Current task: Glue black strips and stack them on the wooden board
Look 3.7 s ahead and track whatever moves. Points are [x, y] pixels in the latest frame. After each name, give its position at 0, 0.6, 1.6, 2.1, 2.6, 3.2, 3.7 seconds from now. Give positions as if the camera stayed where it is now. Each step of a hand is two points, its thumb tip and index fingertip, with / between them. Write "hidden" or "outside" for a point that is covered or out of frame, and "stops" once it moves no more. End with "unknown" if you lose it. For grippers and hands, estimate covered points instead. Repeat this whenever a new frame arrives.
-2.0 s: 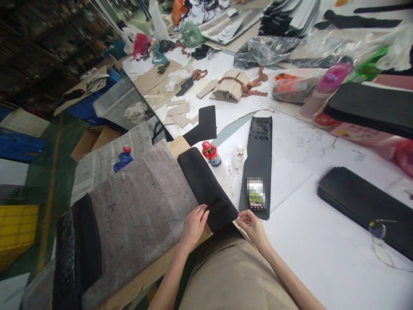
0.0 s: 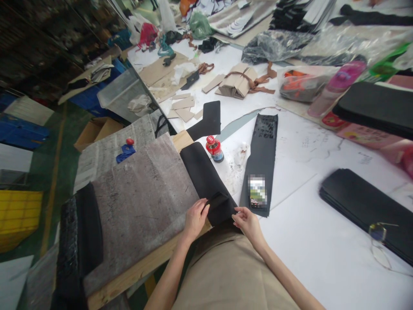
small black fabric piece: [217, 201] [219, 203] [213, 202] [213, 202] [216, 202] [217, 206] [196, 186]
left hand: [208, 205]/[210, 201] [209, 206]/[211, 203] [206, 204]/[210, 201] [212, 208]/[211, 203] [211, 206]/[211, 202] [211, 213]/[211, 205] [193, 187]/[195, 186]
right hand: [233, 214]/[234, 211] [228, 214]/[229, 213] [220, 204]/[218, 198] [220, 203]/[218, 198] [225, 202]/[224, 192] [230, 204]/[221, 202] [205, 183]/[201, 182]

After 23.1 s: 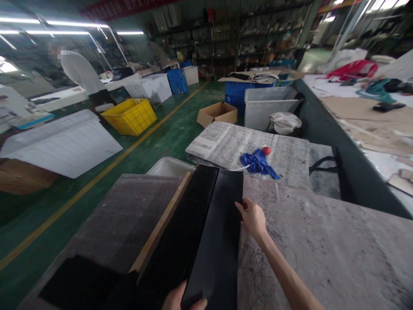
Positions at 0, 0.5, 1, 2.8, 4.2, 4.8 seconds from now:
right hand: [237, 203]/[241, 209] [237, 203]/[241, 204] [239, 202]/[242, 205] [237, 201]/[241, 204] [238, 196]/[241, 194] [237, 195]/[241, 202]

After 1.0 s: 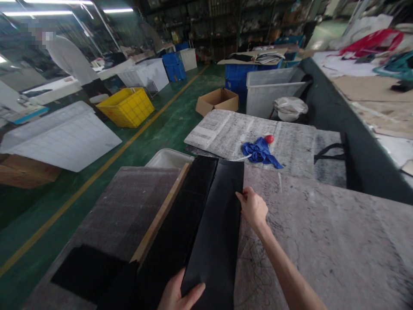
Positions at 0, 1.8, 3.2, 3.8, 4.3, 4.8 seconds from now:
long black strip: [218, 231] [218, 238] [220, 236] [221, 238] stops
left hand: [202, 281]/[201, 273] [192, 286]/[192, 286] [229, 206]/[224, 191] stops
right hand: [239, 193]/[242, 195] [238, 191]/[242, 195] [238, 187]/[241, 185] [237, 185]/[242, 193] stops

